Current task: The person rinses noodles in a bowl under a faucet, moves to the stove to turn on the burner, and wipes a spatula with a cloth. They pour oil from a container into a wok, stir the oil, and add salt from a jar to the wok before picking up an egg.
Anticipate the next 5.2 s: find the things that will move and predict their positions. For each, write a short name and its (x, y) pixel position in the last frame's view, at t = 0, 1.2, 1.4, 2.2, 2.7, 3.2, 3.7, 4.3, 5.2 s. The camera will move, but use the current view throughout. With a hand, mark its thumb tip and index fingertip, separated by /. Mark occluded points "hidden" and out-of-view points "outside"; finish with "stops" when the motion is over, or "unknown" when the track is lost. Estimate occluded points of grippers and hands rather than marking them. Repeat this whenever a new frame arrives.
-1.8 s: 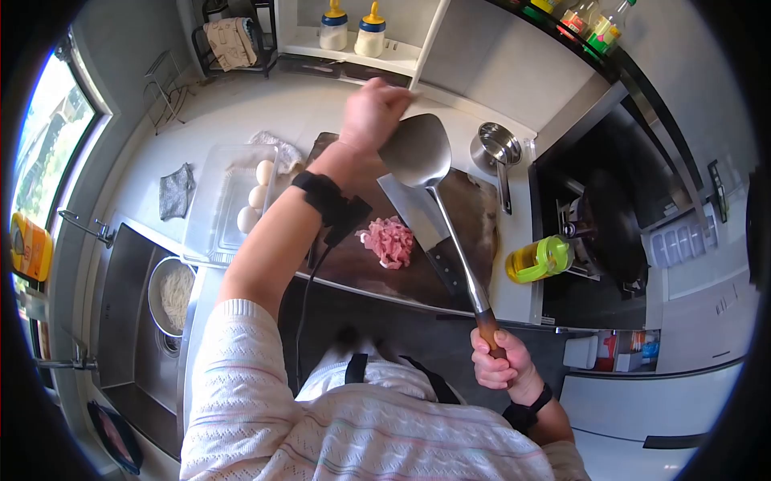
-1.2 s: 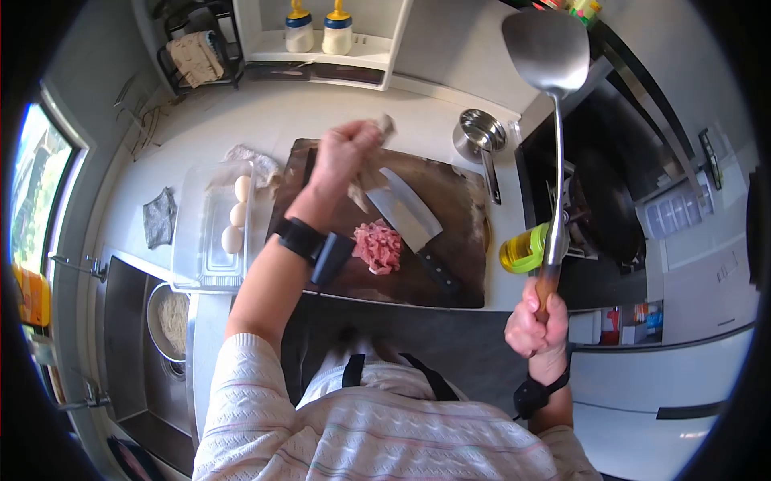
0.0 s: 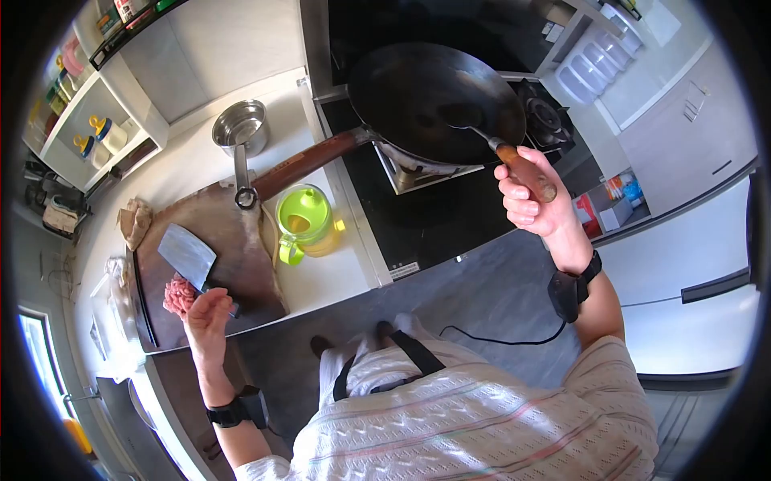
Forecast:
metal spatula with wooden handle: (484, 136) (497, 135) (500, 137) (527, 129) (528, 131) (524, 132) (524, 131) (525, 129) (538, 130)
oil jug with green lid: (308, 222) (308, 222) (308, 222) (308, 222) (307, 223) (306, 222) (306, 222) (304, 219) (340, 136)
left hand: (224, 301)/(224, 292) (258, 162)/(254, 142) (249, 147)/(246, 128) (266, 241)/(282, 255) (279, 229)/(298, 248) (278, 228)/(298, 248) (278, 230)/(297, 254) (273, 223)/(286, 251) (319, 65)/(298, 124)
right hand: (529, 145)/(509, 173) (563, 153)/(558, 146) (566, 155)/(561, 146) (584, 144)/(578, 136) stops

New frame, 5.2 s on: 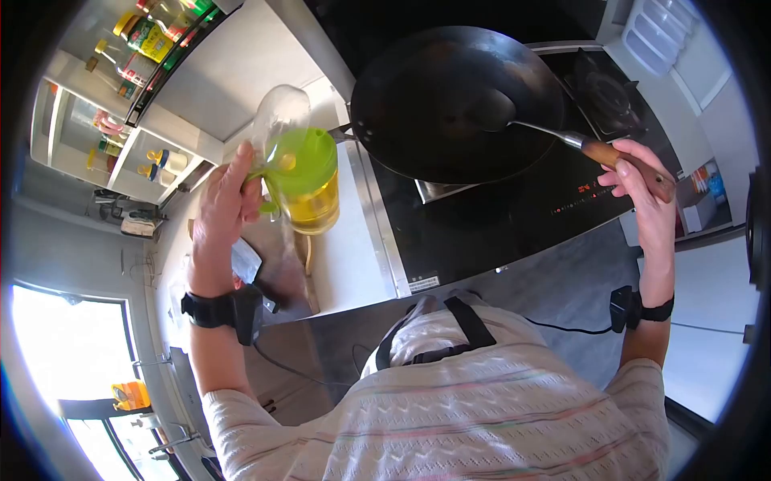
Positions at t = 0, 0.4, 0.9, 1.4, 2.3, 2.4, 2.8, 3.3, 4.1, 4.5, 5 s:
metal spatula with wooden handle: (554, 132) (561, 134) (566, 136) (577, 133) (578, 131) (578, 131) (574, 131) (573, 131) (565, 135) (526, 133) (500, 130)
oil jug with green lid: (305, 179) (321, 142) (341, 123) (338, 106) (352, 83) (354, 85) (358, 88) (358, 87) (324, 71) (172, 142) (148, 173)
left hand: (242, 140)/(242, 194) (299, 76)/(269, 129) (361, 54)/(328, 93) (374, 37)/(337, 69) (382, 24)/(350, 51) (386, 23)/(352, 52) (388, 28)/(353, 57) (390, 28)/(359, 57) (241, 23)/(243, 66) (117, 144)/(130, 176) (129, 175)/(137, 187)
right hand: (622, 160)/(617, 142) (623, 161)/(618, 141) (624, 161)/(619, 143) (630, 172)/(629, 149) (640, 172)/(638, 150) (639, 172)/(636, 149) (636, 168)/(634, 146) (636, 167)/(634, 146) (644, 153)/(636, 135) (624, 144)/(615, 132) (600, 150)/(600, 137)

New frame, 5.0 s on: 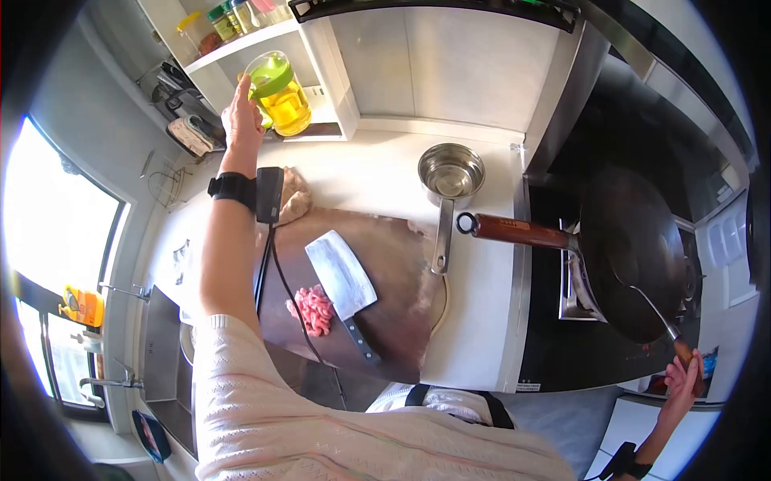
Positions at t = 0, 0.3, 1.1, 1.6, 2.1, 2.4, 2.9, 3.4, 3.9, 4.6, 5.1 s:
metal spatula with wooden handle: (654, 309) (657, 313) (654, 320) (660, 324) (665, 325) (665, 334) (663, 322) (667, 315) (674, 317) (666, 335) (694, 314)
oil jug with green lid: (279, 95) (301, 82) (308, 91) (316, 96) stops
left hand: (248, 77)/(248, 101) (267, 68)/(274, 85) (282, 75)/(285, 84) (502, 241)/(509, 211) (506, 246)/(515, 217) (505, 245)/(514, 214) (502, 288)/(514, 271) (471, 348)/(476, 343) stops
right hand: (697, 361)/(697, 348) (696, 360)/(696, 349) (696, 364)/(691, 356) (695, 366)/(691, 358) (695, 365)/(692, 355) (697, 368)/(695, 359) (693, 359)/(691, 349) (695, 349)/(694, 339) (699, 350)/(699, 340) (701, 360)/(698, 352) (728, 328)/(725, 319)

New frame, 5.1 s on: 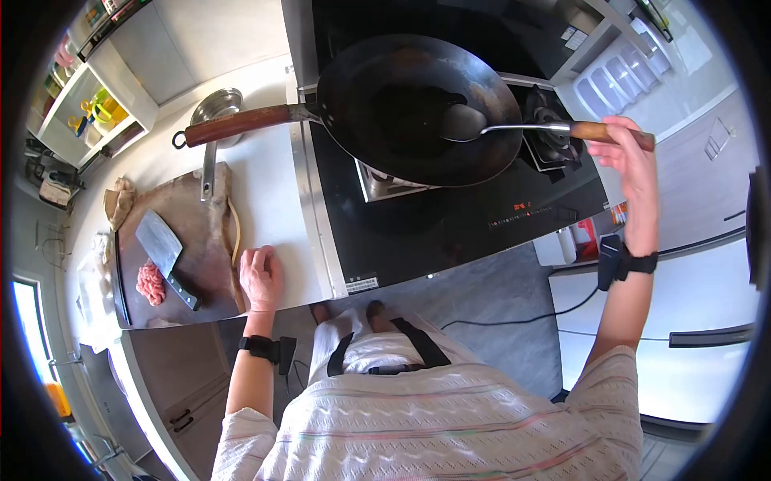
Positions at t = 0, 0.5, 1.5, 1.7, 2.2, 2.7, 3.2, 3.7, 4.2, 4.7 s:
metal spatula with wooden handle: (536, 126) (502, 77) (494, 76) (535, 88) (495, 87) (506, 112) (487, 109) (487, 125) (505, 144) (486, 152)
right hand: (608, 124)/(599, 120) (566, 79)/(560, 69) (556, 87)/(548, 73) (601, 70)/(594, 62) (580, 76)/(569, 66) (597, 92)/(587, 85) (564, 121)/(557, 115) (572, 134)/(563, 131) (586, 155)/(577, 149) (581, 158)/(570, 154)

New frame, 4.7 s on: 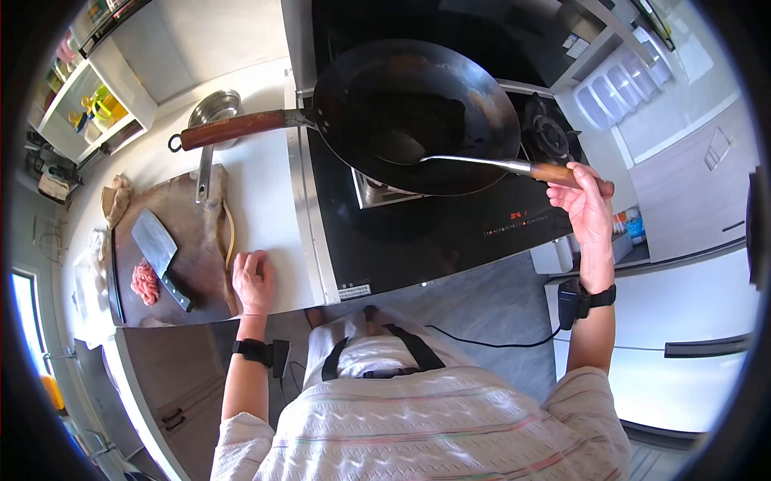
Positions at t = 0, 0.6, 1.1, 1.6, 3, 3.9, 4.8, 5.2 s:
metal spatula with wooden handle: (482, 161) (511, 105) (510, 73) (464, 79) (446, 141) (331, 179) (263, 171) (261, 175)
left hand: (264, 262)/(265, 257) (263, 261)/(263, 257) (231, 219)/(230, 206) (189, 130)/(201, 134) (182, 174)/(189, 162) (107, 244)/(111, 231) (107, 245)/(111, 235) (106, 258)/(109, 247)
right hand: (578, 169)/(567, 164) (593, 110)/(588, 99) (566, 24)/(559, 21) (519, 72)/(507, 63) (525, 204)/(512, 183) (266, 282)/(243, 277) (196, 261)/(177, 248) (187, 259)/(174, 230)

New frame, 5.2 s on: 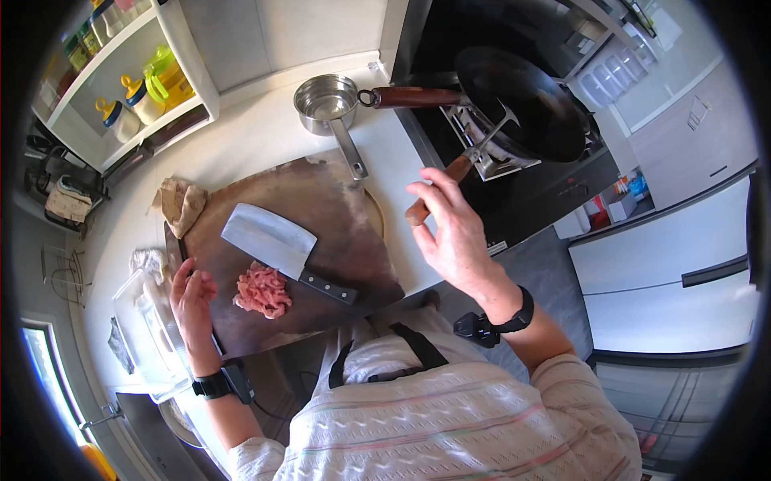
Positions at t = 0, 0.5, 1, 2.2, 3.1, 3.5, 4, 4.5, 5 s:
metal spatula with wooden handle: (482, 143) (437, 153) (433, 157) stops
egg: hidden hidden hidden hidden (156, 344) (359, 364) (453, 393) (438, 415) (436, 412)
left hand: (195, 272)/(192, 259) (197, 288)/(195, 274) (188, 320)/(184, 304) (155, 385)/(137, 392) (146, 340)/(141, 327) (354, 363)/(347, 341) (453, 390)/(448, 377) (437, 413)/(432, 403) (434, 410)/(430, 401)
right hand: (420, 225)/(416, 192) (368, 232)/(361, 211) (365, 232)/(359, 213) (448, 259)/(441, 245) (477, 275)/(475, 267) (525, 303)/(523, 295) (539, 282)/(538, 277) (510, 239)/(516, 233) (512, 239)/(516, 240)

